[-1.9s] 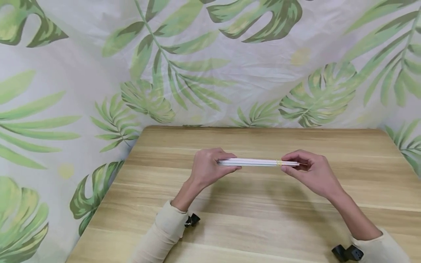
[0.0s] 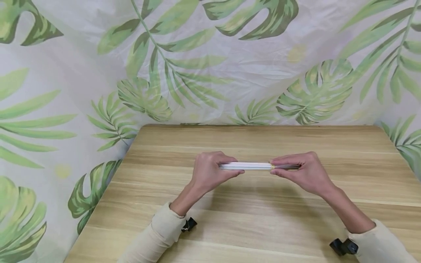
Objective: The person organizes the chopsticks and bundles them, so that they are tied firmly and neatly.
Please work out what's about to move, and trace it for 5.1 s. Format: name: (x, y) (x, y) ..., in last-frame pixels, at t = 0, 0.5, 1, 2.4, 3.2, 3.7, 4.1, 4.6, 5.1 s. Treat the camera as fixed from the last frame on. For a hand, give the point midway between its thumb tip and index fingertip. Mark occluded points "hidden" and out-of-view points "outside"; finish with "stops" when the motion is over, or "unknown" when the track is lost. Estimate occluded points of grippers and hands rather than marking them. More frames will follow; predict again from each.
yellow rubber band: (272, 167) (268, 165) (270, 168) (268, 166) (265, 167) (263, 166) stops
right hand: (263, 167) (263, 166) (262, 170) (260, 168) (256, 168) (255, 167) (250, 167) stops

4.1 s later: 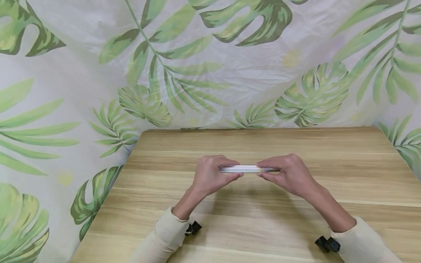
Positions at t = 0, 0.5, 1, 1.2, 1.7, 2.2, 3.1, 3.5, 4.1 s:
yellow rubber band: (260, 169) (260, 169) (259, 170) (257, 170) (257, 172) (255, 171) (246, 171) stops
left hand: (233, 170) (234, 170) (235, 170) (236, 170) (238, 172) (237, 172) (227, 171) (223, 172) (222, 173)
right hand: (249, 170) (251, 170) (251, 170) (248, 170) (244, 174) (249, 173) (267, 173) (271, 175) (271, 177)

